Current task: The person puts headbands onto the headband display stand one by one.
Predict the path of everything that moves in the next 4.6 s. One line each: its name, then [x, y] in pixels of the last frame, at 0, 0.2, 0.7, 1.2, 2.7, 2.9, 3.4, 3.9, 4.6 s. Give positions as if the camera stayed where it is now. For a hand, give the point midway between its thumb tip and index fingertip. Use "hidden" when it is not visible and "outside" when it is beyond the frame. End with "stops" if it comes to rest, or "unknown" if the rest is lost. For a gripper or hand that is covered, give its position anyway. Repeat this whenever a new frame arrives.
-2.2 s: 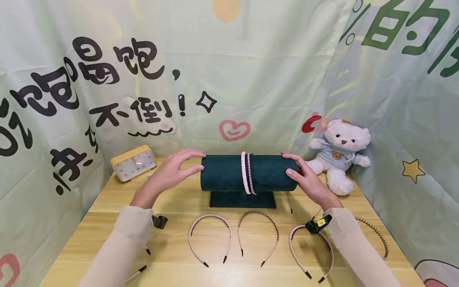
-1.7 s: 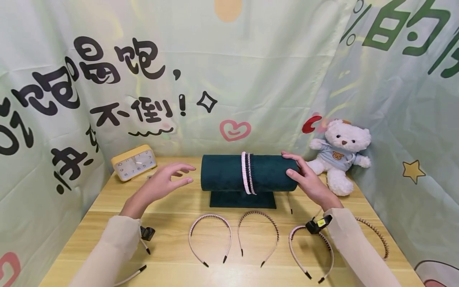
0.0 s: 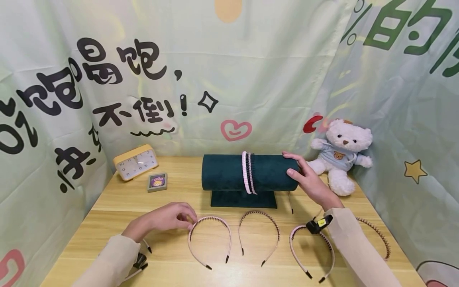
pink braided headband: [208, 218] [207, 219] [205, 217] [200, 217] [176, 208] [172, 206] [165, 201] [167, 188] [181, 173]
left hand: [198, 227] [199, 227] [202, 228] [199, 227] [181, 212] [178, 210] [173, 202] [174, 188] [188, 170]

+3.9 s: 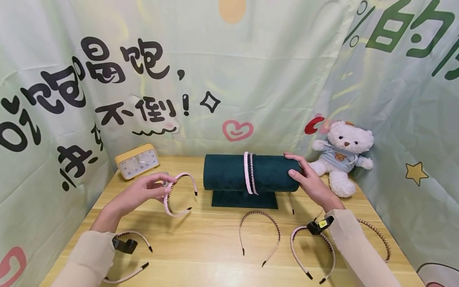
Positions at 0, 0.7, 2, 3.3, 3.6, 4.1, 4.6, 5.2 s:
pink braided headband: [169, 187] [183, 172] [204, 168] [207, 169] [213, 169] [221, 169] [227, 170] [235, 170]
left hand: [176, 187] [190, 169] [209, 158] [212, 163] [218, 163] [227, 163] [233, 163] [241, 162]

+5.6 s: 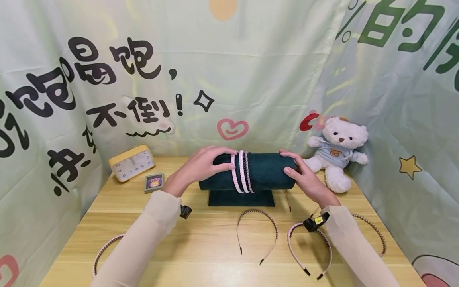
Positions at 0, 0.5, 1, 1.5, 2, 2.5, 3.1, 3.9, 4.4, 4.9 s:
pink braided headband: [103, 247] [103, 247] [103, 247] [103, 247] [103, 247] [103, 247] [103, 247] [104, 246] [113, 237] [133, 219]
left hand: [239, 161] [241, 160] [234, 158] [208, 163] [175, 172] [139, 190] [116, 222] [112, 241] [125, 232] [144, 218]

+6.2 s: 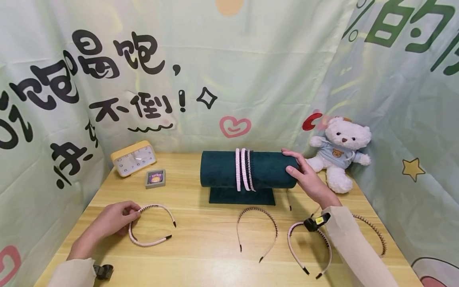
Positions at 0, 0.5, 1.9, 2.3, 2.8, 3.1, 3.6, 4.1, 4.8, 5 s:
pink braided headband: [137, 213] [137, 210] [138, 198] [145, 187] [161, 169] [171, 165] [187, 163] [197, 165] [201, 166] [203, 166]
left hand: [143, 215] [145, 208] [146, 191] [152, 178] [166, 163] [176, 156] [192, 154] [201, 153] [206, 154] [207, 154]

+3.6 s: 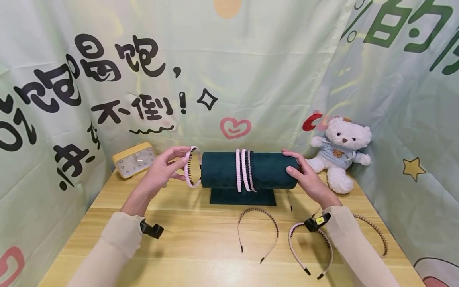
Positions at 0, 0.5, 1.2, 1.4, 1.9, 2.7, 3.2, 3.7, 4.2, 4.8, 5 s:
pink braided headband: [187, 164] [197, 166] [201, 167] [203, 167] [203, 167] [205, 167] [208, 168] [217, 168] [225, 168] [230, 168] [230, 168]
left hand: [192, 155] [202, 154] [207, 155] [208, 154] [206, 156] [210, 160] [212, 162] [222, 162] [231, 162] [235, 163] [235, 163]

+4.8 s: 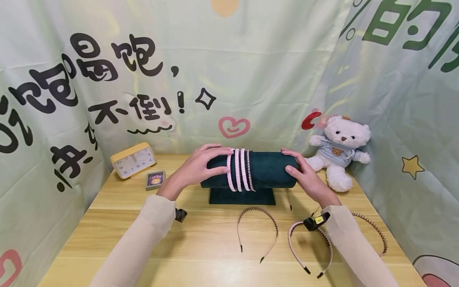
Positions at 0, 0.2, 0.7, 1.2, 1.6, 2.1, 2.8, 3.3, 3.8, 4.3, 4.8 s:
pink braided headband: [237, 167] [237, 167] [237, 167] [237, 167] [237, 167] [236, 167] [216, 168] [207, 167] stops
pink braided headband: [229, 167] [229, 167] [229, 167] [229, 167] [229, 167] [228, 167] [207, 168] [198, 168] stops
dark green velvet headband display stand: [247, 175] [247, 175] [247, 175] [247, 175] [247, 175] [247, 174] [227, 174] [219, 174] stops
left hand: [234, 162] [234, 162] [229, 160] [214, 161] [212, 162] [211, 162] [191, 161] [182, 161] stops
right hand: [288, 159] [288, 159] [288, 159] [288, 159] [288, 159] [287, 158] [268, 158] [259, 158] [266, 155] [277, 179] [269, 206]

